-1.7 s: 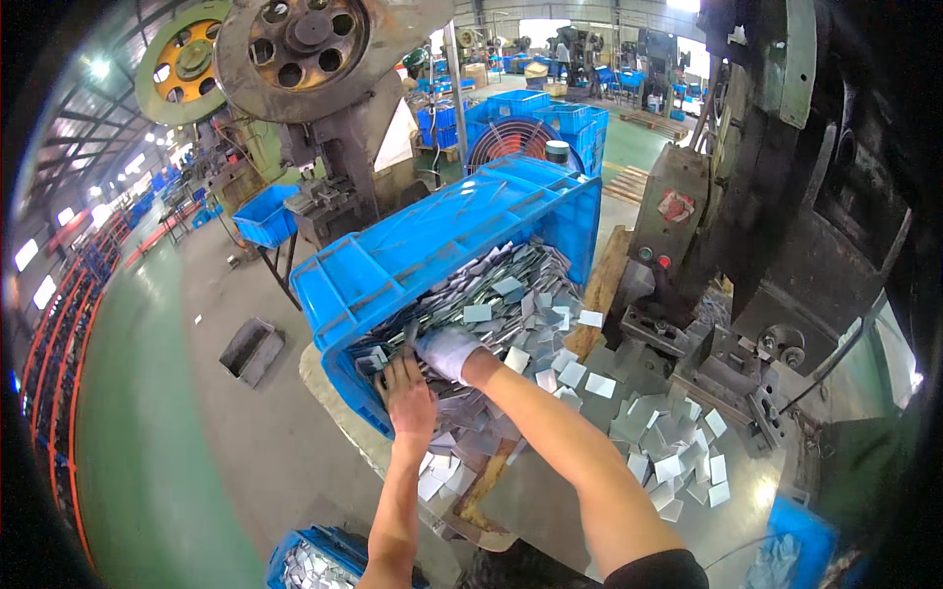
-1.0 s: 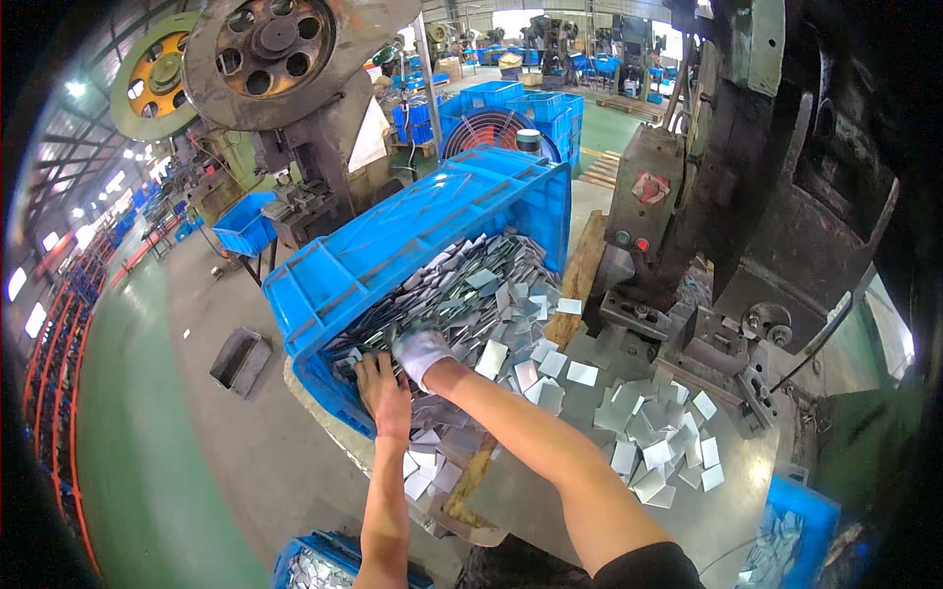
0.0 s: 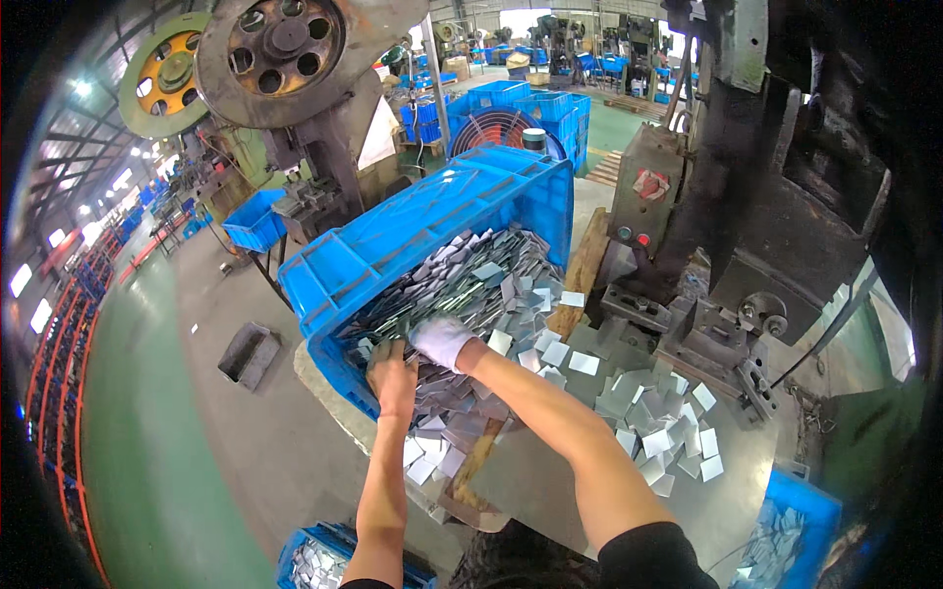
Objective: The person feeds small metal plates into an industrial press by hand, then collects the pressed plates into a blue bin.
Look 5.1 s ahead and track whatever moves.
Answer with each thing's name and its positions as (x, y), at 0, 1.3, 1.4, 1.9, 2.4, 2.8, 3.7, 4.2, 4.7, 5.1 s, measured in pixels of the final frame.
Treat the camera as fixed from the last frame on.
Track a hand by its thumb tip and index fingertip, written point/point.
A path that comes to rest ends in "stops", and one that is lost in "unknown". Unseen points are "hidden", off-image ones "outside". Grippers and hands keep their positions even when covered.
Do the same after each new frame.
handful of small metal plates: (404, 336) (534, 357) (578, 369) (660, 403) hidden hidden hidden hidden hidden hidden
bunch of small metal plates: hidden hidden hidden hidden (519, 358) (561, 413) (627, 382) hidden hidden hidden
left hand: (410, 363)/(401, 347) (536, 388)/(528, 366) (574, 402)/(572, 377) (599, 448)/(614, 390) (525, 400)/(505, 359) (563, 439)/(539, 387) (496, 401)/(492, 362) (473, 358)/(455, 317) (472, 348)/(446, 321) (463, 356)/(443, 335)
right hand: (420, 342)/(418, 334) (559, 362)/(543, 339) (599, 381)/(589, 354) (671, 434)/(666, 383) (522, 349)/(536, 321) (565, 426)/(566, 393) (619, 390)/(624, 365) (503, 305)/(489, 280) (488, 307)/(481, 299) (472, 335)/(470, 328)

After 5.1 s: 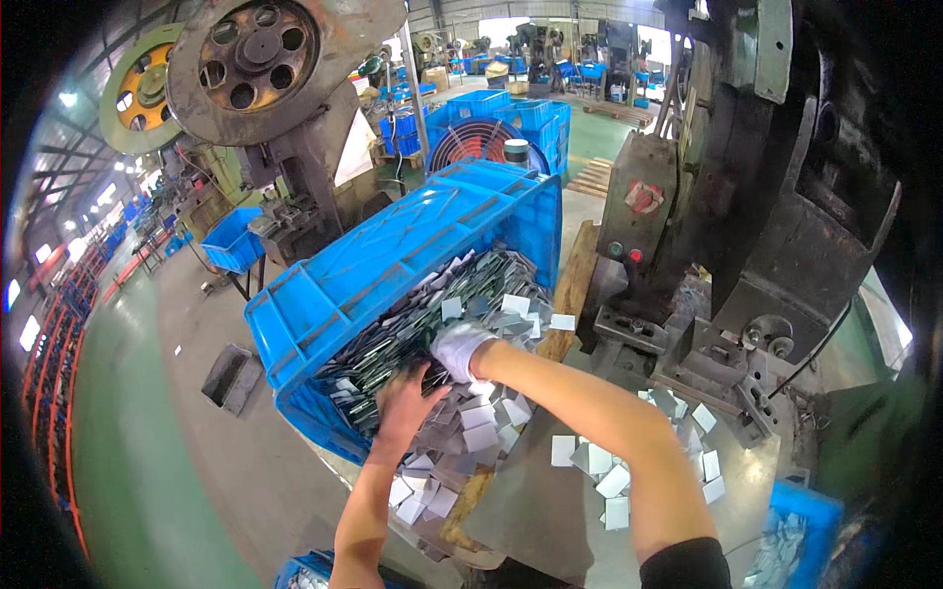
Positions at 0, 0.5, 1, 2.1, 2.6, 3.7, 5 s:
handful of small metal plates: hidden hidden (382, 407) (374, 420) (373, 409) (377, 407) (670, 490)
left hand: (449, 389)/(427, 367) (419, 445)/(413, 395) (392, 455)/(387, 420) (399, 482)/(370, 458) (424, 475)/(403, 457) (432, 471)/(389, 442) (452, 497)/(436, 464)
right hand: (458, 366)/(456, 358) (445, 396)/(436, 379) (404, 435)/(388, 395) (391, 426)/(370, 404) (383, 419)/(368, 396) (396, 416)/(396, 414) (672, 503)/(667, 464)

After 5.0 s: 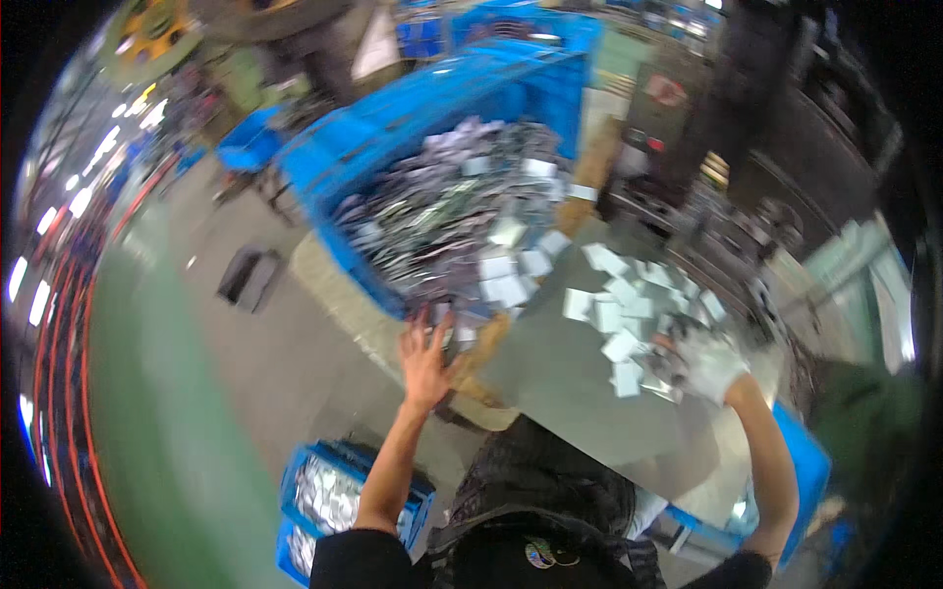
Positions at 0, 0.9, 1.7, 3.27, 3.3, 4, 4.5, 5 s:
handful of small metal plates: hidden hidden hidden (478, 271) (481, 271) (665, 306) (670, 323) hidden
left hand: (456, 359)/(442, 321) (436, 340)/(449, 312) (445, 359)/(441, 330) (452, 321)/(452, 295) (450, 319)/(452, 295) (451, 293)/(470, 271) (473, 283)/(475, 272) (523, 267)/(518, 261)
right hand: (672, 375)/(666, 333) (516, 467)/(511, 442) (517, 447)/(508, 442) (479, 273)/(479, 264) (482, 272)/(482, 263) (664, 323)/(659, 289) (663, 340)/(670, 308) (581, 332)/(584, 292)

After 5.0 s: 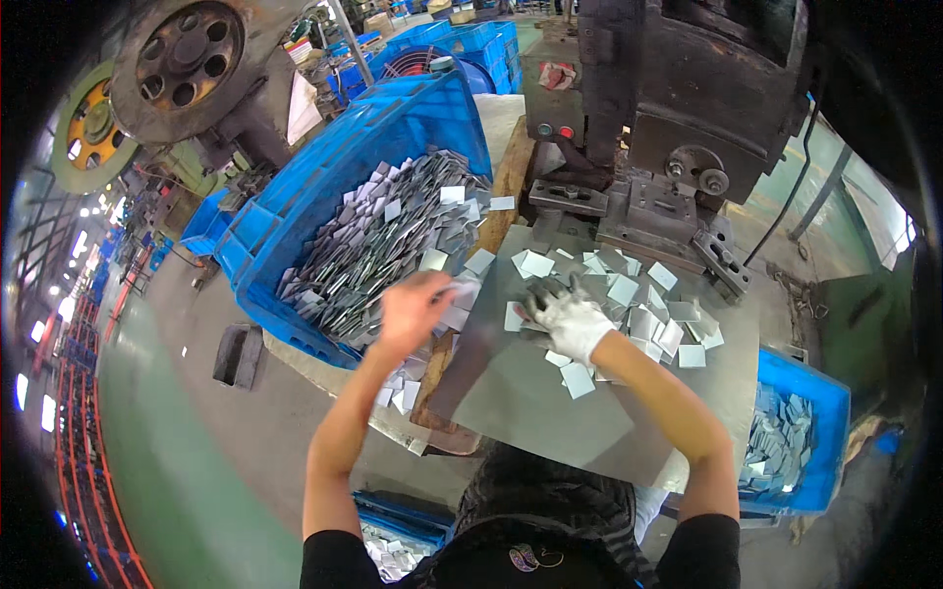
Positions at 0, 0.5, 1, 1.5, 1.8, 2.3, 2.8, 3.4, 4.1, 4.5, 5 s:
handful of small metal plates: hidden hidden hidden (396, 370) (400, 347) (410, 323) (591, 286) hidden hidden hidden hidden
handful of small metal plates: hidden hidden hidden hidden hidden hidden hidden hidden (467, 276) (454, 277) (487, 267)
left hand: (455, 293)/(449, 287) (439, 364)/(427, 338) (421, 402)/(390, 362) (417, 401)/(374, 375) (420, 403)/(385, 370) (425, 374)/(393, 340) (390, 379)/(360, 348) (307, 323)/(273, 332) (444, 353)/(450, 324) (418, 323)/(420, 299) (443, 363)/(454, 340)
right hand: (533, 341)/(528, 300) (597, 356)/(596, 315) (507, 446)/(501, 418) (422, 369)/(405, 348) (408, 363)/(404, 348) (420, 333)/(423, 329) (591, 302)/(585, 273) (447, 333)/(442, 281) (469, 304)/(462, 260) (442, 293)/(451, 260) (480, 288)/(483, 263)

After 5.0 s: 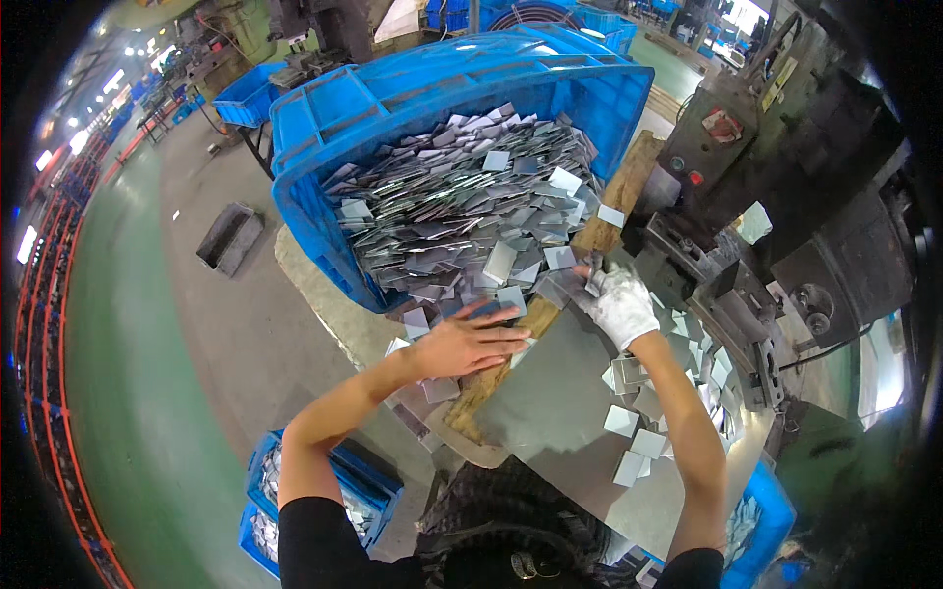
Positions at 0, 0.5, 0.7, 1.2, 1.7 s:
handful of small metal plates: hidden (521, 267) (570, 267) (524, 293) (464, 320)
left hand: (501, 363)/(524, 344) (486, 343)/(504, 316) (479, 325)/(494, 307) (465, 353)/(463, 304) (468, 367)/(435, 306)
right hand: (571, 299)/(580, 272) (528, 278)/(533, 263) (559, 272)/(575, 251) (510, 299)/(528, 273) (468, 332)/(480, 307)

